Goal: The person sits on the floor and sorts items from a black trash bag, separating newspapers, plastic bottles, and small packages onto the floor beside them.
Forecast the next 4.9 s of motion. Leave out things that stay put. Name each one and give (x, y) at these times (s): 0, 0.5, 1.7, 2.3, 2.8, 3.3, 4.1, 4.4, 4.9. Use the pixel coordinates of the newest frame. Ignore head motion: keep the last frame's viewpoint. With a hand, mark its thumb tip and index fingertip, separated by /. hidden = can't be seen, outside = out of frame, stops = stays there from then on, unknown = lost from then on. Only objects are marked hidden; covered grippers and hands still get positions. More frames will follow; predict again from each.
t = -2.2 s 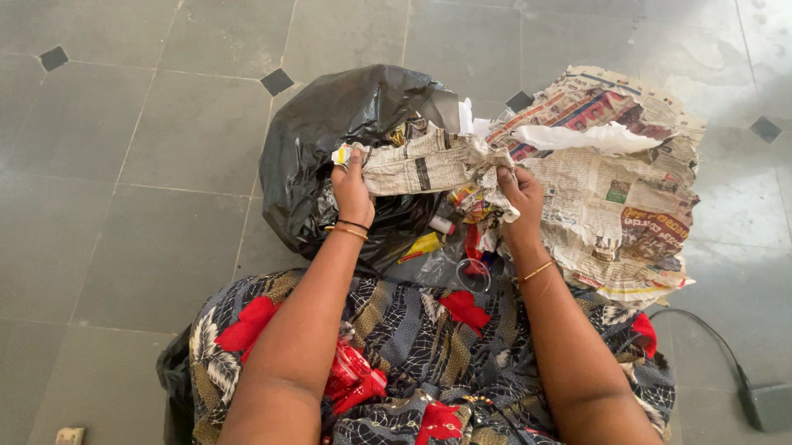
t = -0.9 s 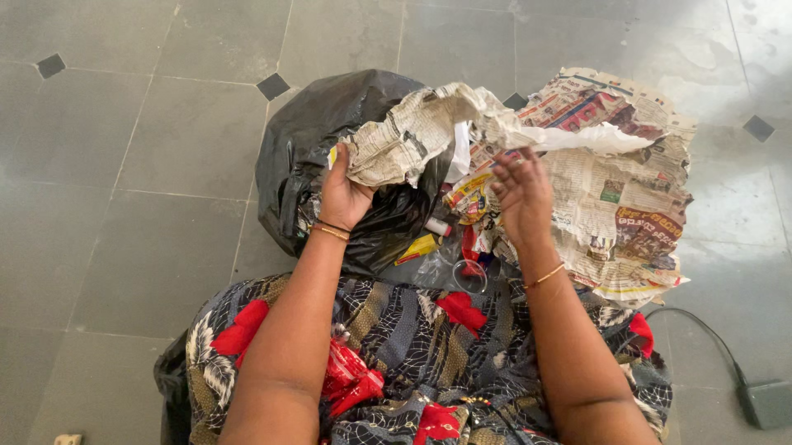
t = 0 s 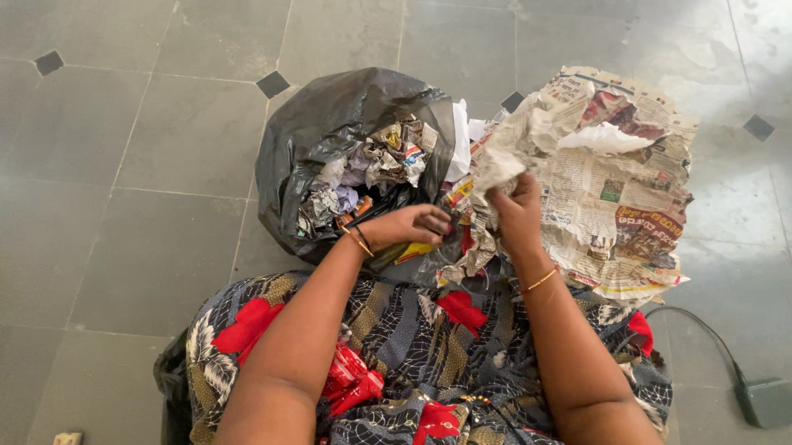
torn newspaper strip with black text: (510, 151) (440, 160) (407, 174) (602, 133) (624, 133) (609, 144) stops
newspaper sheet with colorful ads: (400, 150) (400, 150) (400, 150) (400, 150) (400, 150) (400, 150) (399, 159) (409, 149) (450, 177)
left hand: (436, 241)/(449, 223) (440, 207)/(436, 183) (355, 161)/(347, 147) (378, 164)/(376, 161) (388, 180)/(387, 175) (390, 190)/(396, 167) (403, 198)/(401, 182) (403, 183)/(398, 176) (432, 196)/(430, 186)
right hand: (491, 185)/(498, 167) (442, 215)/(447, 193) (459, 208)/(456, 191) (630, 163)/(637, 151) (571, 168)/(587, 149) (543, 190)/(569, 162) (450, 203)/(452, 189) (435, 215)/(441, 191) (461, 188)/(468, 173)

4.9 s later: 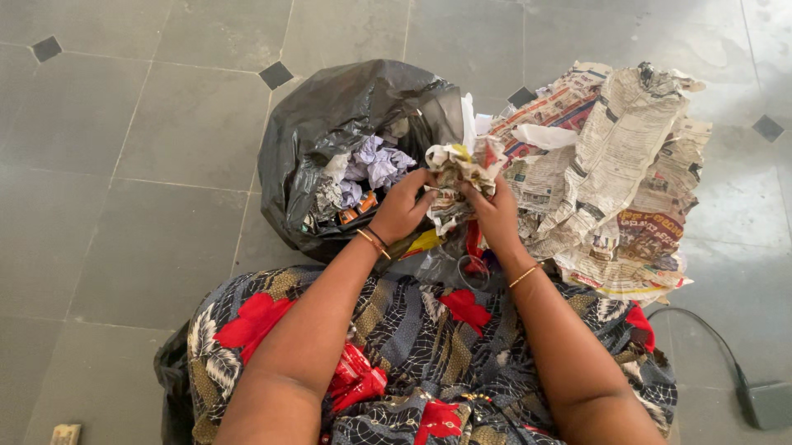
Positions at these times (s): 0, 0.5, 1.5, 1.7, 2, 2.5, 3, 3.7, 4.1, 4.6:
newspaper sheet with colorful ads: (460, 177) (480, 161) (491, 201) (499, 205) (482, 204) (442, 199) (445, 190) (480, 167) (607, 143) (612, 155)
left hand: (435, 193)/(432, 183) (422, 178)/(420, 175) (413, 176)/(402, 174) (431, 206)/(430, 164) (425, 222)/(437, 168) (404, 174)/(410, 165) (398, 163)/(402, 157) (371, 153)/(371, 161) (370, 154)/(379, 162) (389, 166)/(390, 170)
right hand: (464, 186)/(471, 170) (515, 170)/(524, 154) (563, 167)/(567, 159) (556, 169)/(559, 151) (547, 175)/(549, 151) (473, 231)/(480, 178) (489, 175)/(485, 181) (584, 149)/(572, 162) (711, 158)/(717, 154) (551, 158)/(562, 146)

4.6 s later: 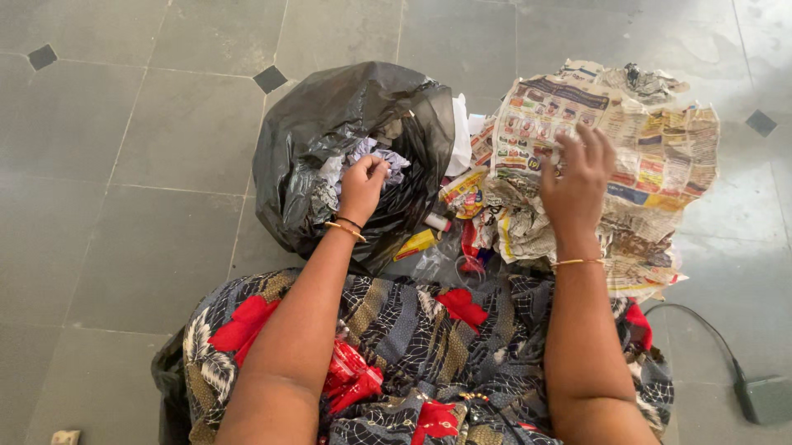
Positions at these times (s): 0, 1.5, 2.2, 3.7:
crumpled white paper sheet: (390, 163) (386, 152) (455, 168) (478, 197)
left hand: (386, 164)/(387, 168) (381, 171)/(378, 167) (425, 184)/(425, 178) (411, 208)/(410, 198)
right hand: (547, 155)/(558, 143) (468, 187)/(470, 175) (463, 180)/(468, 170) (577, 151)/(564, 152)

